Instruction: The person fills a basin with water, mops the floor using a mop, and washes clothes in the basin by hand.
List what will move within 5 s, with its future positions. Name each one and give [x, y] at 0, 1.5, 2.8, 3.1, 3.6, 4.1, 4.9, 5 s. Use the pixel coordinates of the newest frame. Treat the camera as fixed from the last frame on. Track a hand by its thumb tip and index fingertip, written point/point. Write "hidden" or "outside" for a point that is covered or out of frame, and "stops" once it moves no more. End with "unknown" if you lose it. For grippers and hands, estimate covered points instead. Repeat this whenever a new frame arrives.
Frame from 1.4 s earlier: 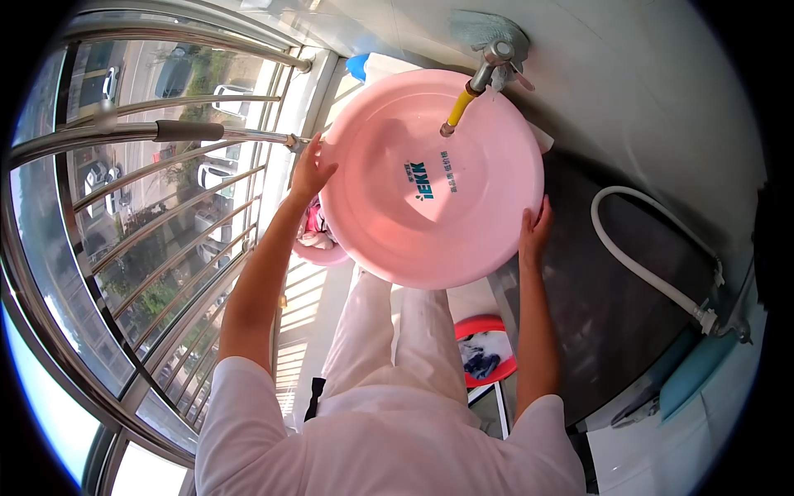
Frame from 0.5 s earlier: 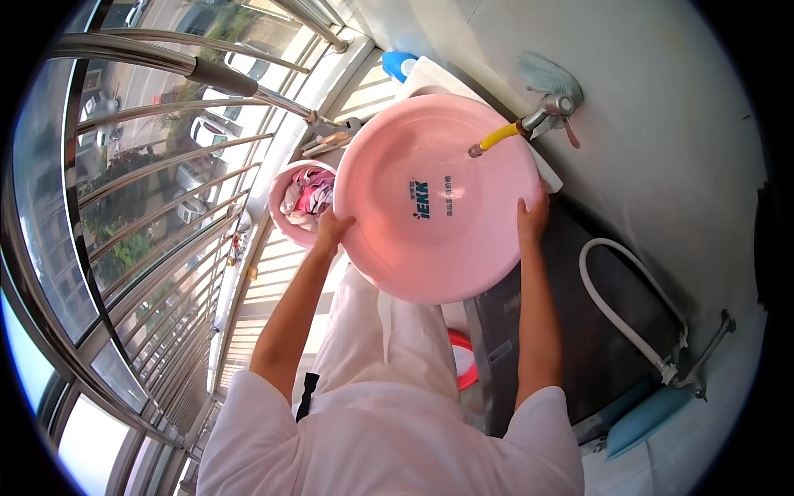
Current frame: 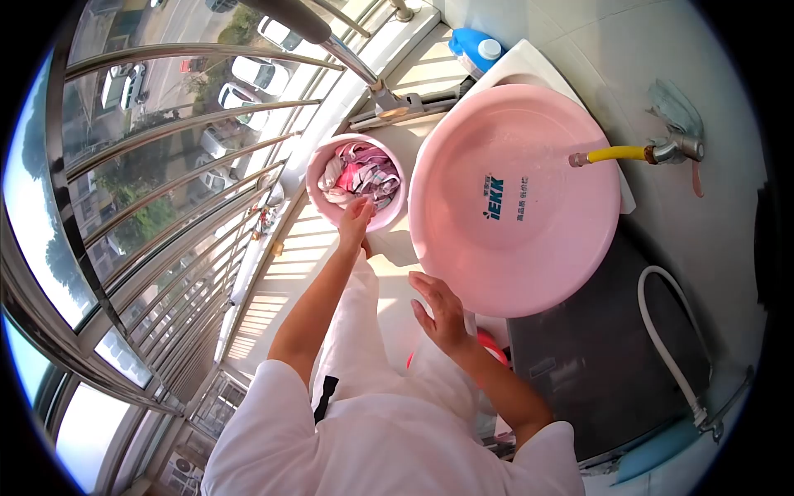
small pink basin: [356, 182] [302, 311] [571, 340] [555, 321] [510, 331] [511, 282] [520, 270] [524, 265]
bundle of pink and patterned clothes: [359, 175] [336, 278] [522, 154] stops
tap lever handle: [696, 177] [696, 177] [696, 177] [696, 177] [696, 177] [696, 177] [648, 166] [657, 160]
left hand: [369, 202]/[368, 199] [235, 292]/[238, 281] [492, 329]/[493, 332] [476, 328]/[476, 312] [420, 304]/[424, 292] [438, 251]/[437, 248] [448, 256]/[441, 251] [456, 247]/[447, 244]
right hand: [417, 300]/[416, 280] [389, 334]/[401, 317] [655, 289]/[654, 280] [647, 313]/[653, 296] [575, 385]/[590, 370] [559, 382]/[569, 366] [663, 184]/[649, 179] [675, 181]/[661, 177]

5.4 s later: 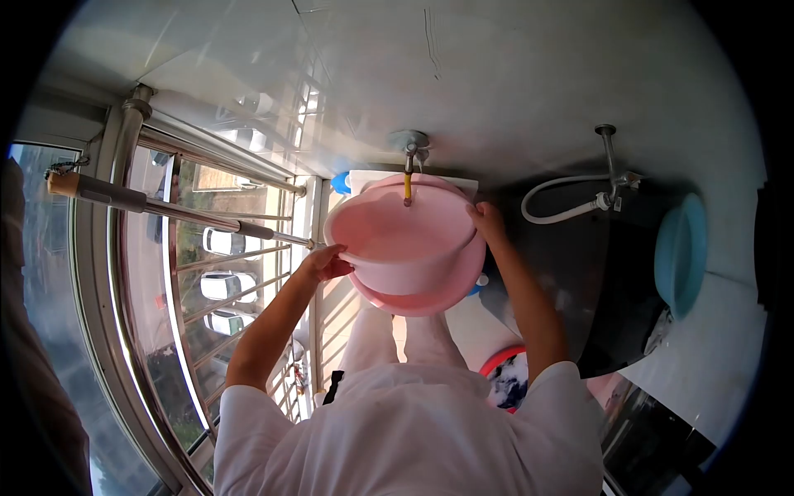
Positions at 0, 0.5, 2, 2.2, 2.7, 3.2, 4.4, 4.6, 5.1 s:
small pink basin: [401, 236] [425, 241] [386, 269] [395, 274] [397, 314] [448, 398] [454, 434] [459, 438] [462, 405]
left hand: [344, 246]/[350, 251] [372, 258]/[373, 261] [409, 262]/[399, 253] [440, 281]/[433, 269] [453, 362]/[452, 351] [455, 437]/[448, 434] [431, 420]/[428, 413] [440, 426]/[435, 417] [434, 416]/[430, 405]
right hand: [467, 207]/[477, 209] [485, 259]/[486, 262] [438, 302]/[432, 303] [435, 317]/[433, 324] [423, 358]/[418, 362] [447, 435]/[444, 434] [443, 463]/[442, 463] [447, 466]/[446, 466] [460, 446]/[461, 446]

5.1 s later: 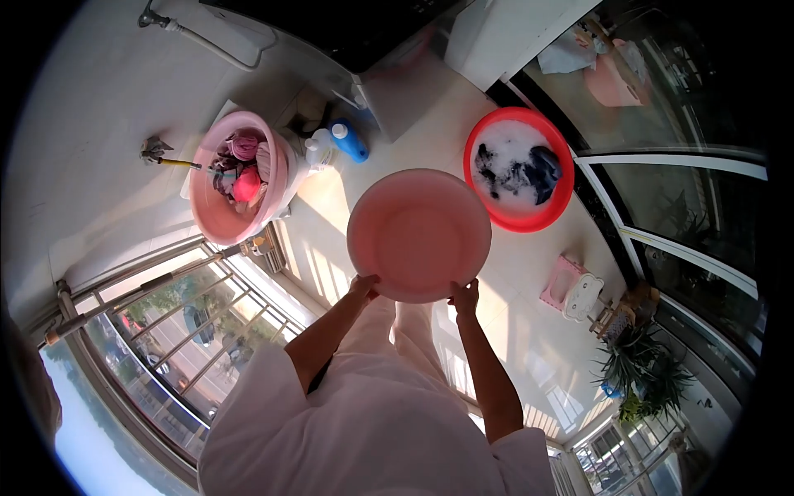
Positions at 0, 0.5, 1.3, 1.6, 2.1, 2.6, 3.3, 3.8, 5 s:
small pink basin: [418, 236] [357, 222] [349, 158] [420, 221] [414, 217] [416, 186] [421, 179] stops
pink and white folding stool: [572, 289] [572, 289] [572, 289] [572, 289] [572, 289] [572, 289] [570, 285] [565, 291] [415, 255]
left hand: [380, 274]/[374, 268] [314, 280]/[311, 272] [262, 260]/[263, 240] [341, 275]/[343, 263] [395, 257]/[394, 256] [418, 218]/[419, 217] [424, 221]/[428, 226] [359, 305]/[362, 308] [405, 305]/[395, 287]
right hand: [453, 280]/[461, 279] [500, 316]/[505, 310] [489, 362]/[489, 360] [475, 378]/[475, 378] [504, 367]/[502, 367] [546, 305]/[549, 302] [560, 288]/[562, 285] [555, 297]/[558, 296] [405, 288]/[407, 285]

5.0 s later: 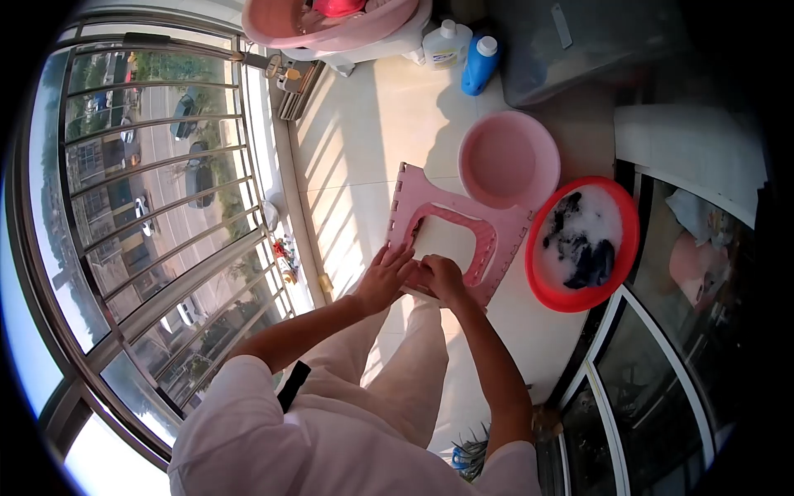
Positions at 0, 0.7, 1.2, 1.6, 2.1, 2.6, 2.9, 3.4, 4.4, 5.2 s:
bundle of pink and patterned clothes: [335, 9] [335, 9] [335, 9] [335, 9] [335, 9] [335, 9] [335, 9] [335, 9] outside outside
pink and white folding stool: [455, 238] [328, 196] [320, 231] stops
mop with metal pole: [146, 40] [146, 40] [146, 40] [146, 40] [146, 40] [148, 40] [149, 51] [276, 65] [295, 19] [286, 1]
left hand: [405, 290]/[415, 262] [300, 214]/[299, 207] [286, 260]/[284, 261] [256, 217]/[250, 209] [99, 66]/[89, 79] unknown
right hand: [420, 270]/[424, 267] [455, 263]/[457, 259] [491, 260]/[493, 260] [502, 255]/[501, 252] [535, 252]/[540, 242] [456, 233]/[464, 223] [208, 65]/[221, 31] unknown

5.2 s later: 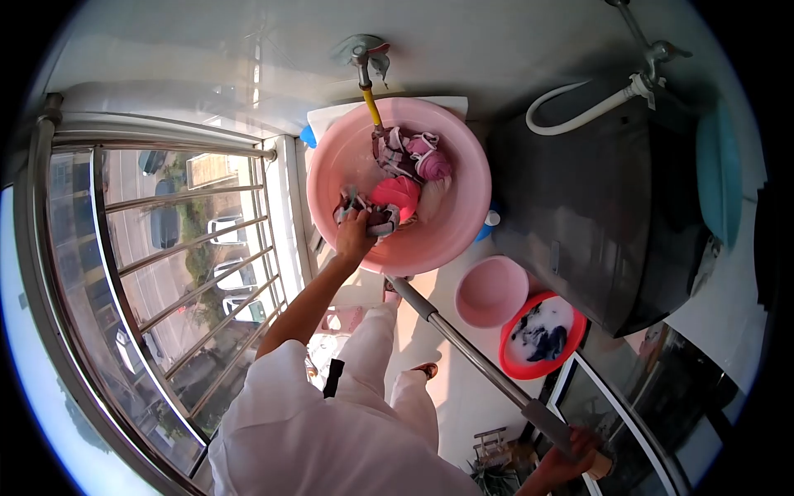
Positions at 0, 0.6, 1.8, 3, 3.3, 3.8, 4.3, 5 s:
mop with metal pole: [416, 301] [398, 327] [452, 464] outside outside [256, 408] [206, 265] [189, 288]
left hand: [372, 234]/[369, 215] [396, 285]/[396, 282] [465, 409]/[463, 407] [430, 445]/[431, 443] [398, 425]/[404, 424] [287, 279]/[297, 278] [258, 188]/[262, 189] [239, 211]/[246, 204]
right hand: [592, 449]/[584, 448] outside/[545, 486] outside outside outside unknown

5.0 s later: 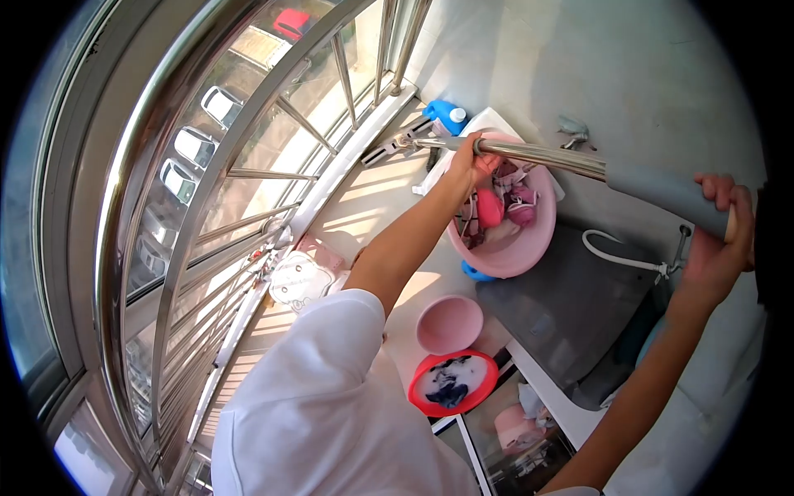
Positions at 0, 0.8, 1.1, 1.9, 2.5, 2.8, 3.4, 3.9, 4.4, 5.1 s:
mop with metal pole: [465, 145] [423, 368] [421, 369] [441, 449] [380, 456] [360, 481] [366, 475] outside [324, 486] [291, 494]
left hand: [481, 132]/[491, 136] [445, 304]/[445, 307] [434, 302]/[435, 304] [448, 417]/[445, 418] [384, 431]/[380, 432] [367, 461]/[363, 462] [373, 434]/[370, 433] [362, 493]/[359, 493] [345, 458]/[343, 457] [310, 472]/[309, 472]
right hand: [731, 194]/[725, 203] outside outside/[503, 495] outside outside outside outside outside outside outside

